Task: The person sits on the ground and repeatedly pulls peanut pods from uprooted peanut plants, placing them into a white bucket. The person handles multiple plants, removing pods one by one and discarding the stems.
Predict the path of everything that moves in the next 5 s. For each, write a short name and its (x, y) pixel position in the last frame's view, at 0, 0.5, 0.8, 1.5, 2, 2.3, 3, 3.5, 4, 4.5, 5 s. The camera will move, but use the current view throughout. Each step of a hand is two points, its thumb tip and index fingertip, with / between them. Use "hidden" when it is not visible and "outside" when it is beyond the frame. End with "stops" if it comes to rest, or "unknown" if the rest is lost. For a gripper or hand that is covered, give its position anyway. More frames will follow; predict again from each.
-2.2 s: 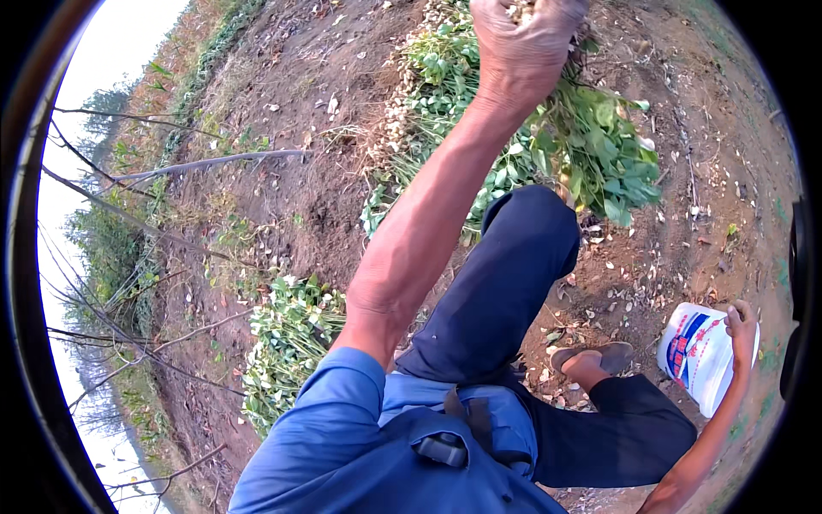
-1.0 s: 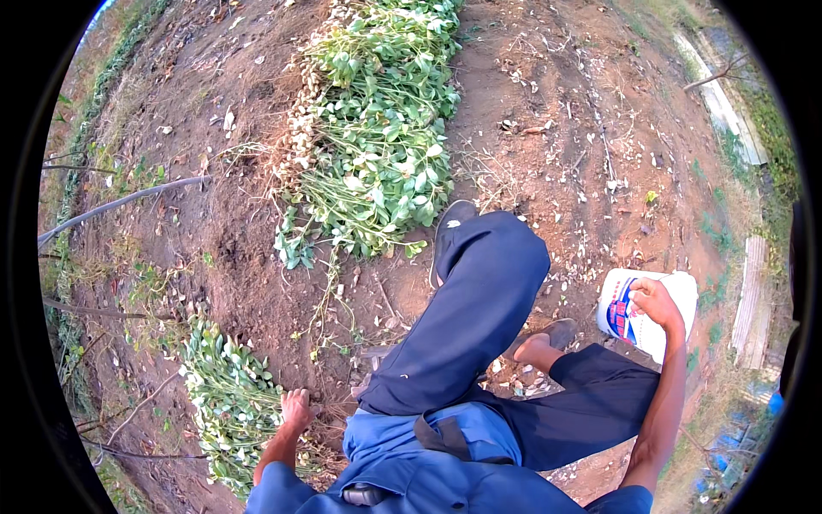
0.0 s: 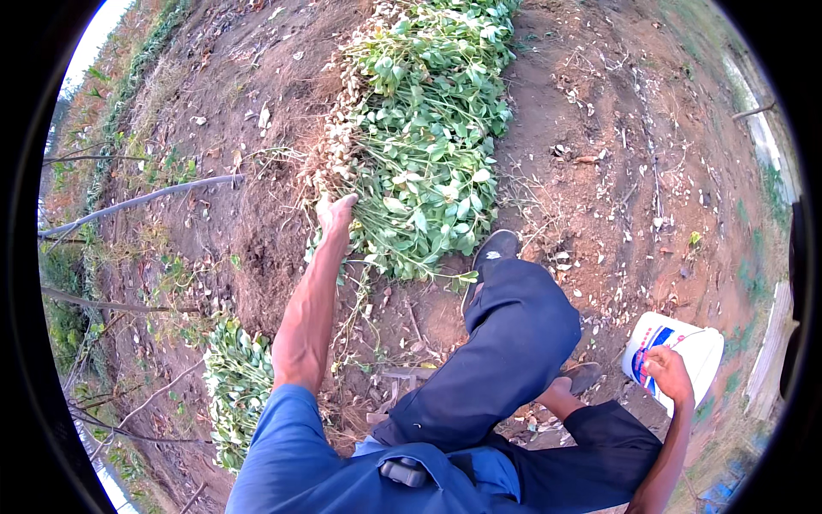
leafy peanut plant with pods: (379, 206) (349, 177) (677, 262) (628, 353) (607, 325) (613, 319) (629, 352) (638, 328) (647, 363) (634, 372) (630, 377)
left hand: (354, 195)/(340, 193) (334, 150)/(323, 109) (739, 244)/(735, 165) (669, 358)/(648, 303) (665, 308)/(663, 289) (681, 304)/(679, 280) (698, 306)/(697, 309) (698, 289)/(691, 282) (696, 322)/(703, 333) (685, 349)/(677, 349) (692, 325)/(695, 344)
right hand: (648, 366)/(648, 361) (655, 348)/(660, 324) (681, 405)/(720, 306) (645, 349)/(657, 335) (591, 350)/(624, 330) (586, 351)/(638, 330) (689, 370)/(694, 341) (673, 345)/(667, 336) (720, 360)/(717, 355) (719, 332)/(710, 317) (710, 321)/(721, 299)

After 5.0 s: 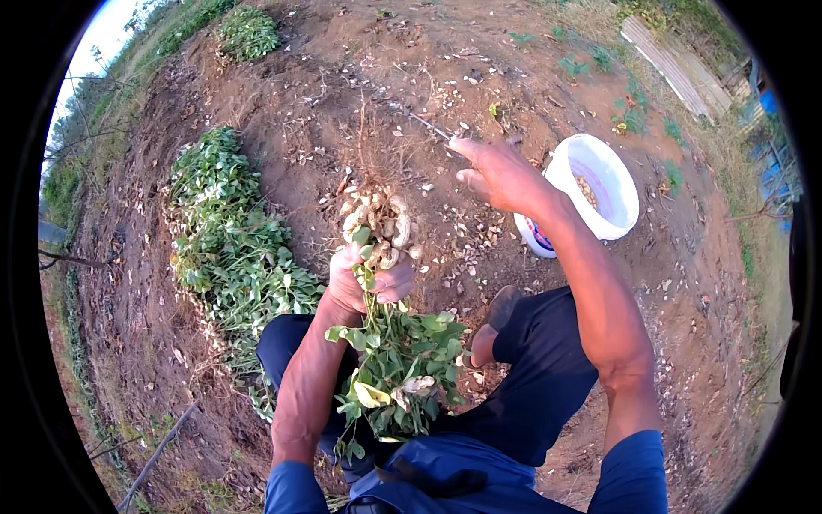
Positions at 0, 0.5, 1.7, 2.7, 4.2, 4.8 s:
leafy peanut plant with pods: (385, 319) (374, 318) (377, 305) (357, 313) (369, 315) (384, 326)
left hand: (350, 245)/(400, 236) (315, 245)/(385, 230) (317, 225)/(364, 236) (312, 254)/(349, 252) (332, 245)/(373, 243) (338, 269)/(390, 264)
right hand: (455, 176)/(451, 149) (395, 211)/(384, 203) (386, 228)/(379, 254) (439, 203)/(441, 190) (400, 195)/(400, 235) (393, 240)/(389, 247)

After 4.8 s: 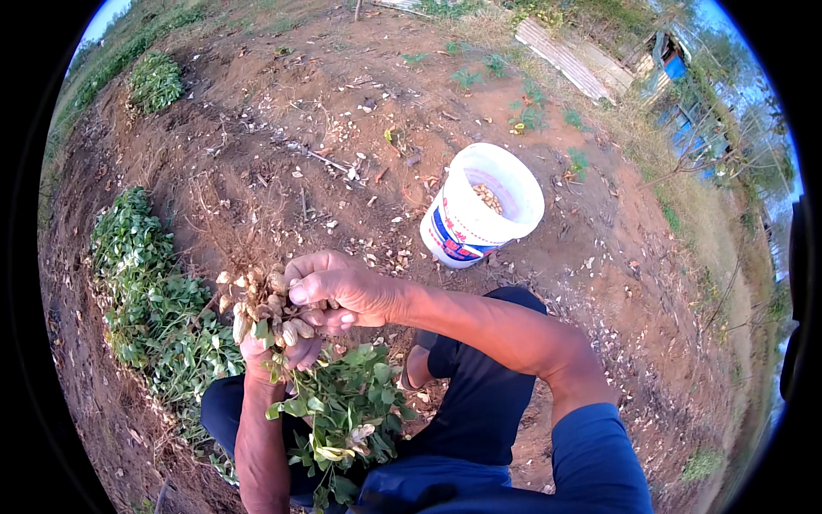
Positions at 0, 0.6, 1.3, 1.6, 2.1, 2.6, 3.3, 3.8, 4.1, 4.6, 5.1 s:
leafy peanut plant with pods: (308, 373) (303, 370) (308, 365) (310, 360) (301, 364) (295, 382) (309, 372) (306, 377) (300, 377) (308, 378) (303, 392)
handful of peanut pods: hidden hidden hidden hidden hidden (333, 283) (339, 272) (343, 288) (340, 300) hidden hidden
left hand: (253, 326)/(301, 311) (253, 311)/(282, 306) (264, 302)/(297, 295) (280, 285)/(304, 283) (269, 293)/(309, 298) (239, 325)/(282, 331) (306, 319)/(321, 287) (271, 333)/(327, 320) (270, 331)/(317, 313) (296, 341)/(321, 314) (249, 317)/(303, 343)
right hand: (296, 289)/(295, 296) (387, 152)/(389, 162) (331, 259)/(333, 249) (290, 316)/(312, 278) (301, 292)/(312, 302) (323, 261)/(301, 274) (317, 286)/(318, 270) (327, 269)/(319, 275) (303, 269)/(313, 288) (303, 299)/(305, 301) (323, 304)/(314, 306)

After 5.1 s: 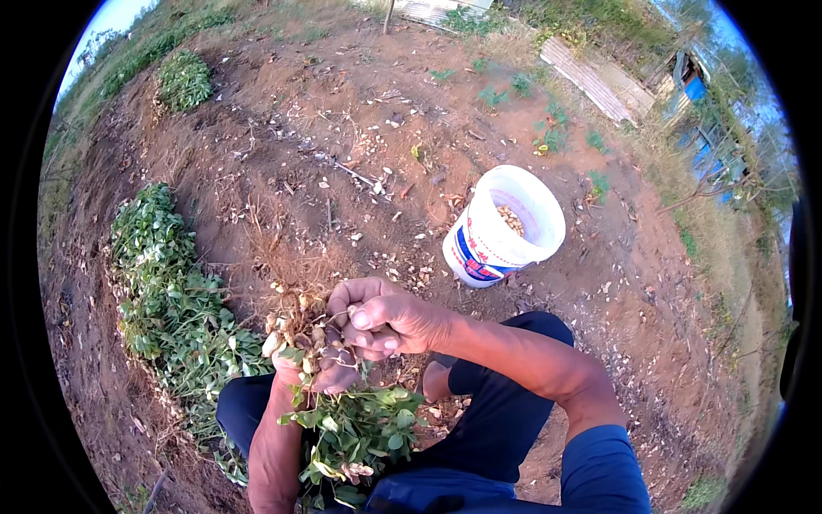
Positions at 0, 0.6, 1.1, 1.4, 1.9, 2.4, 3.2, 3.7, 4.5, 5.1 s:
leafy peanut plant with pods: (327, 398) (325, 391) (324, 387) (321, 387) (326, 390) (337, 376) (318, 383) (315, 370) (338, 349) (325, 367)
handful of peanut pods: hidden hidden hidden hidden hidden hidden (353, 317) (359, 297) (365, 308) (370, 316)
left hand: (278, 322)/(331, 351) (263, 327)/(304, 345) (272, 328)/(320, 330) (268, 331)/(312, 343) (277, 329)/(336, 316) (334, 309)/(351, 299) (256, 323)/(298, 331) (258, 294)/(296, 294) (335, 299)/(326, 280) (311, 310)/(316, 295)
right hand: (356, 316)/(346, 317) (349, 303)/(326, 311) (517, 196)/(539, 180) (388, 235)/(377, 221) (335, 305)/(327, 299) (359, 313)/(362, 299) (347, 295)/(320, 300) (355, 275)/(333, 284) (342, 307)/(340, 308) (356, 297)/(344, 309)

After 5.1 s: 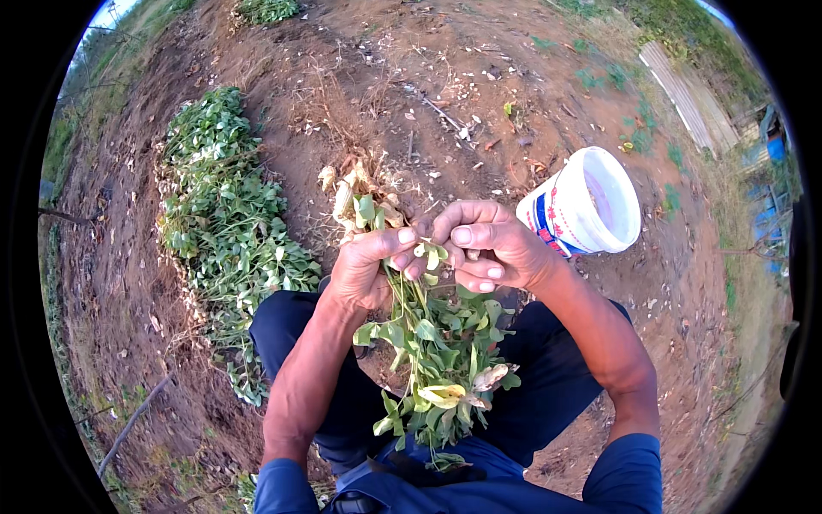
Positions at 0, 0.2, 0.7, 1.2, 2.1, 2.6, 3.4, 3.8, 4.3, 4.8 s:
leafy peanut plant with pods: (405, 298) (411, 292) (422, 293) (413, 286) (387, 303) (398, 301) (407, 295) (401, 299) (383, 302) (392, 293)
handful of peanut pods: (473, 253) (474, 212) hidden hidden (483, 231) hidden hidden (457, 274) (474, 237) (476, 234)
left hand: (408, 230)/(413, 216) (408, 237)/(423, 197) (433, 250)/(435, 195) (421, 218)/(417, 200) (341, 241)/(389, 215) (340, 223)/(422, 218) (388, 207)/(423, 223) (389, 218)/(418, 236) (336, 202)/(384, 226) (386, 207)/(414, 219)
right hand: (463, 228)/(445, 238) (489, 173)/(472, 195) (426, 228)/(432, 226) (435, 238)/(443, 226) (494, 225)/(463, 238) (442, 221)/(435, 224) (445, 244)/(450, 249) (443, 276)/(434, 282) (462, 200)/(443, 213) (432, 226)/(431, 232)

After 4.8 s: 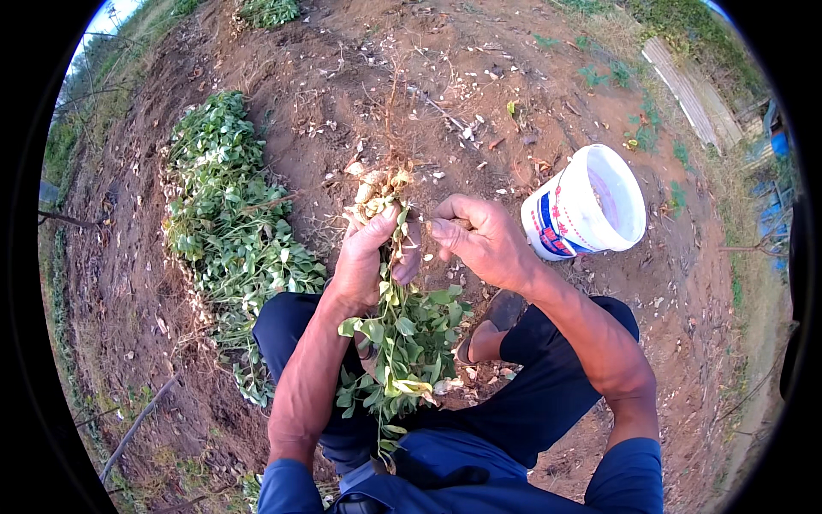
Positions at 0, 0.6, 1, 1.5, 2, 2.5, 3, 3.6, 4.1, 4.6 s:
leafy peanut plant with pods: (392, 293) (390, 305) (394, 281) (413, 277) (420, 272) (418, 282) (418, 286) (416, 278) (412, 281) (418, 294)
left hand: (384, 207)/(413, 218) (360, 221)/(398, 248) (372, 203)/(400, 205) (391, 225)/(414, 206) (417, 227)/(423, 200) (427, 235)/(427, 212) (434, 235)/(433, 217) (434, 229)/(422, 207) (439, 252)/(440, 214) (449, 268)/(463, 237)
right hand: (431, 226)/(430, 231) (444, 249)/(432, 262) (469, 205)/(459, 207) (459, 210)/(449, 213) (492, 180)/(485, 191) (654, 142)/(651, 147) (638, 149)/(637, 153) (459, 232)/(464, 226) (438, 230)/(457, 230) (476, 235)/(461, 237)

